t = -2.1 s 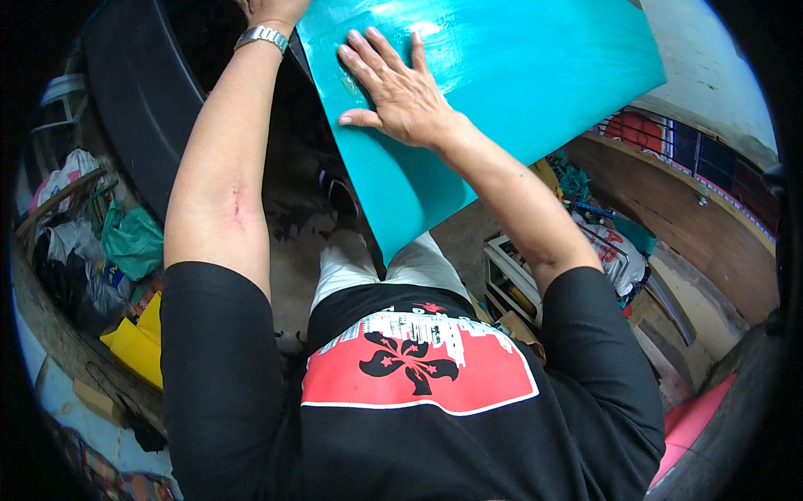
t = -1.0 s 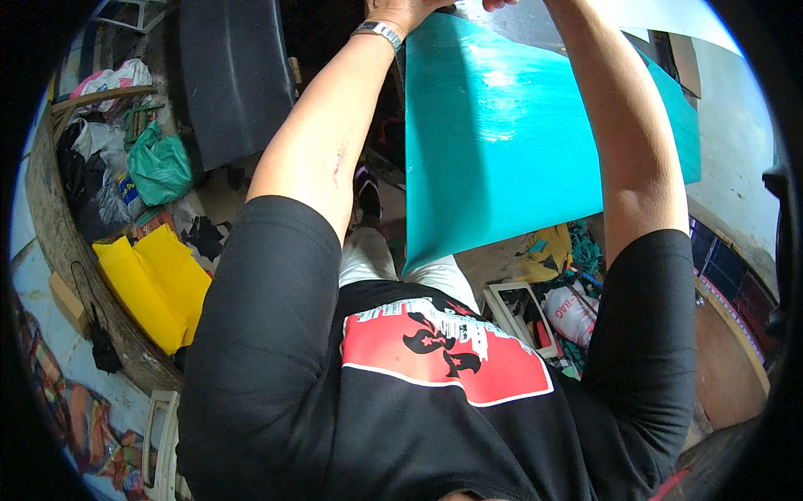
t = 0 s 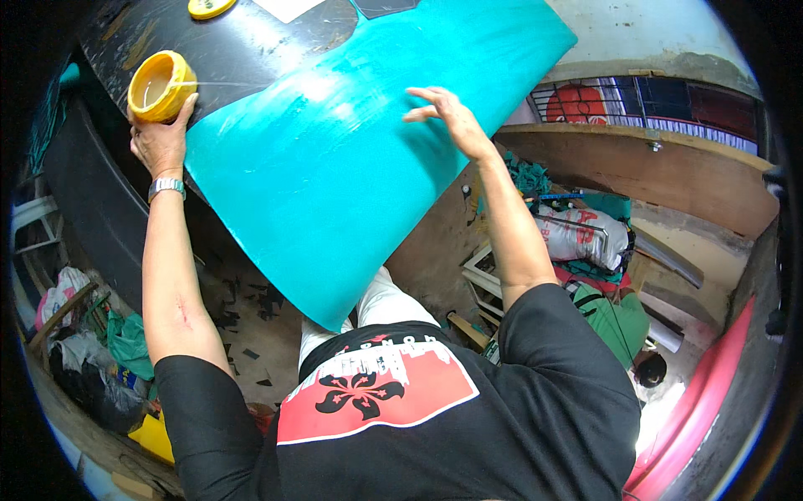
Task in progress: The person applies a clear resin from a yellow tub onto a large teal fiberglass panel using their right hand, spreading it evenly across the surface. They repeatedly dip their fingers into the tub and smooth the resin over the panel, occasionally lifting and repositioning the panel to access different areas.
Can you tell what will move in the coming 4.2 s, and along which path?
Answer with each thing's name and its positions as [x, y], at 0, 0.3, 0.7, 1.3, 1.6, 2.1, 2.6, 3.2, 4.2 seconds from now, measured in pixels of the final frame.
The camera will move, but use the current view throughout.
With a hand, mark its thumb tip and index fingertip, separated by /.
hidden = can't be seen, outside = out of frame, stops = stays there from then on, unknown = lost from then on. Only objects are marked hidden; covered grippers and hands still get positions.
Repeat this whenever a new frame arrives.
large teal sheet: [364, 132] [364, 132] [364, 132] [359, 122] [358, 116] [370, 130] [365, 135] [368, 124] [363, 124]
left hand: [195, 97]/[134, 98] [187, 98]/[129, 101] [182, 97]/[130, 96] [307, 284]/[302, 271] [307, 278]/[306, 265] [304, 279]/[305, 265] [286, 283]/[289, 269] [295, 276]/[298, 263] [322, 268]/[305, 254]
right hand: [427, 99]/[405, 105] [432, 125]/[453, 88] [405, 155]/[414, 100] [297, 241]/[297, 173] [281, 270]/[272, 207] [267, 285]/[251, 226] [419, 138]/[451, 103] [330, 246]/[318, 192] [168, 99]/[194, 75]

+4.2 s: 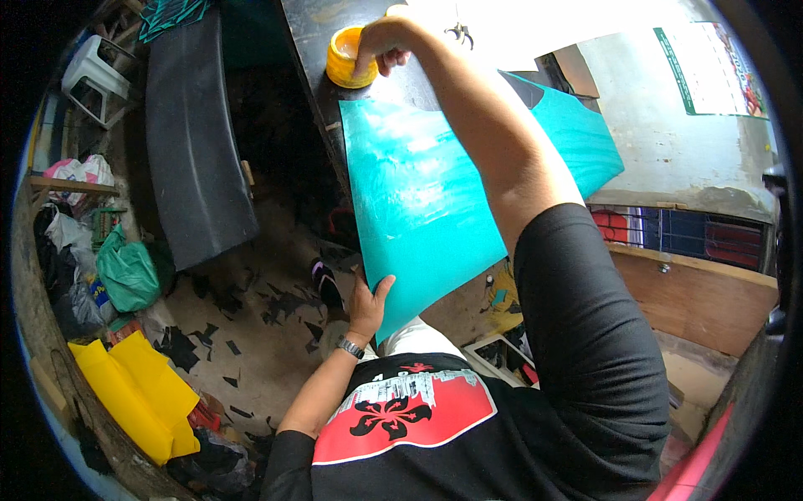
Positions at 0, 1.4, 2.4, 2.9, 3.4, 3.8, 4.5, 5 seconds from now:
large teal sheet: [454, 182] [452, 198] [457, 195] [458, 190] [475, 185] [489, 176] [489, 177] [501, 171]
left hand: [392, 277]/[373, 262] [379, 291]/[357, 263] [376, 292]/[374, 292] [370, 289]/[377, 287] [352, 285]/[357, 281] [334, 298]/[331, 292] [320, 308]/[311, 306] [341, 327]/[334, 319]
right hand: [347, 69]/[371, 67] [392, 272]/[413, 217] [354, 278]/[375, 220] [414, 267]/[430, 224] [565, 189]/[586, 169] [577, 131]/[580, 110] [590, 125]/[582, 106] [633, 101]/[629, 78]

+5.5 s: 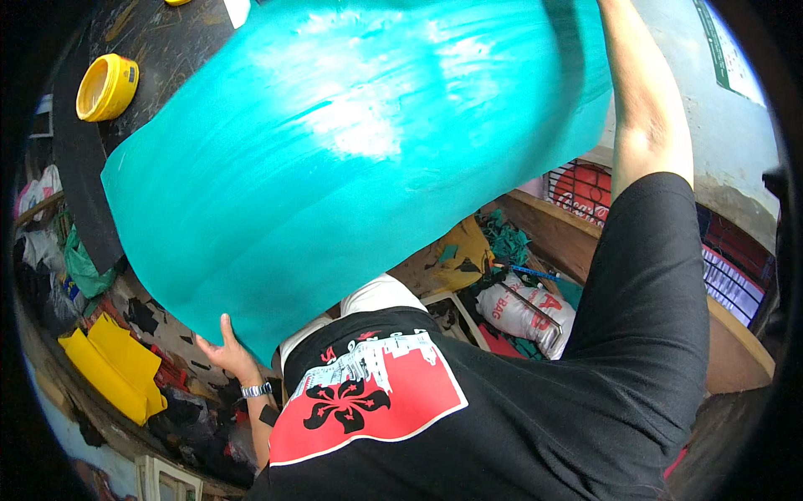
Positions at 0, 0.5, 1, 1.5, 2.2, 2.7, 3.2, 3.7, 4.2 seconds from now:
large teal sheet: [358, 132] [376, 132] [362, 132] [344, 126] stops
yellow resin tub: [107, 88] [107, 88] [107, 88] [107, 88] [112, 66] [130, 226] [181, 280] [170, 271] [216, 266]
left hand: [221, 317]/[205, 315] [227, 295]/[214, 292] [209, 279]/[199, 275] [152, 223]/[121, 219] [143, 63]/[96, 60] [166, 225]/[104, 186] [199, 279]/[175, 264] [209, 285]/[150, 234] [248, 281]/[188, 234]

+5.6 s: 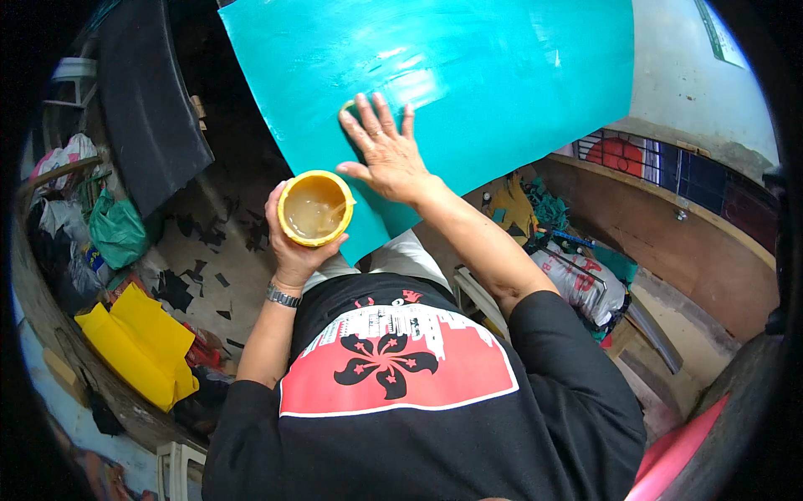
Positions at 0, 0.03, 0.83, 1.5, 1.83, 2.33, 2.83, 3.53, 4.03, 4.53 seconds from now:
yellow resin tub: [315, 209] [317, 209] [273, 215] [267, 209] [267, 201] [279, 192] [276, 195] [259, 205] [288, 180] [304, 166]
left hand: [345, 237]/[283, 186] [345, 235]/[285, 184] [308, 233]/[238, 201] [298, 229]/[236, 197] [296, 224]/[236, 186] [309, 216]/[250, 174] [307, 220]/[247, 178] [290, 228]/[235, 194] [311, 200]/[250, 156] [320, 187]/[273, 136]
right hand: [341, 166]/[351, 108] [344, 166]/[353, 109] [304, 171]/[296, 109] [361, 193]/[343, 173] [528, 84]/[521, 72] [495, 101]/[523, 86] [462, 110]/[470, 70] [318, 210]/[337, 141] [363, 173]/[331, 141] [346, 225]/[336, 186]

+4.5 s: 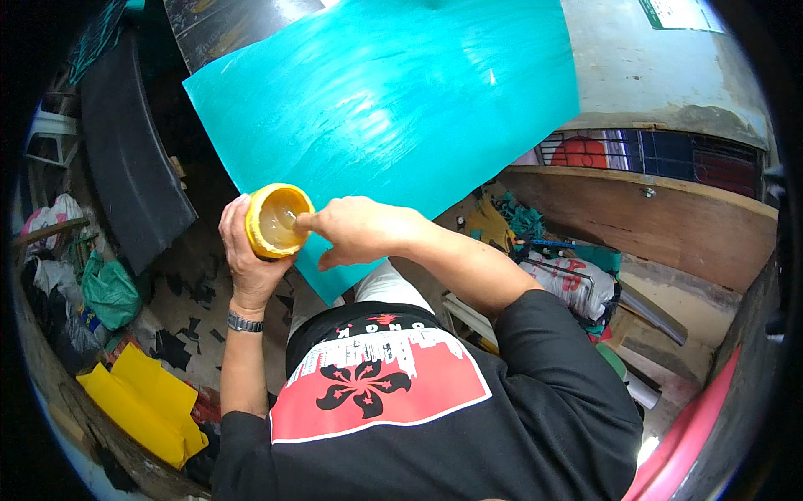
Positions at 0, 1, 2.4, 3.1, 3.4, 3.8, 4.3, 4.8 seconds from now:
yellow resin tub: [279, 220] [243, 232] [253, 248] [244, 259] [231, 265] [262, 274] [246, 244] [254, 228]
left hand: [296, 239]/[248, 197] [277, 249]/[210, 219] [285, 267]/[220, 233] [280, 275]/[211, 248] [264, 286]/[202, 249] [272, 290]/[241, 256] [267, 274]/[230, 221] [269, 255]/[245, 205]
right hand: [322, 269]/[309, 236] [393, 75]/[420, 49] [418, 154]/[438, 129] [346, 253]/[349, 180] [311, 274]/[315, 212] [291, 317]/[271, 263] [374, 205]/[339, 236] [304, 266]/[317, 217]

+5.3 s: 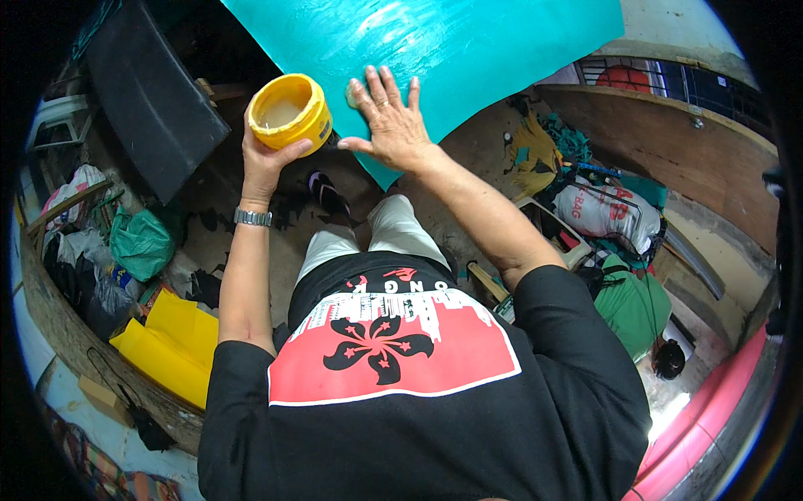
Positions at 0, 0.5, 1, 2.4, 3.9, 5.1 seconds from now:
large teal sheet: [420, 44] [420, 44] [420, 44] [420, 44] [499, 53] [619, 200]
yellow resin tub: [289, 115] [355, 197] [381, 190] [248, 46] outside outside
left hand: [308, 144]/[274, 98] [363, 236]/[347, 160] [394, 225]/[371, 159] [264, 73]/[221, 51] outside [694, 103]/[726, 112]
right hand: [339, 147]/[355, 81] [351, 141]/[341, 102] [352, 110]/[344, 62] [499, 108]/[524, 110] [558, 194]/[597, 170] [714, 369]/[743, 361]

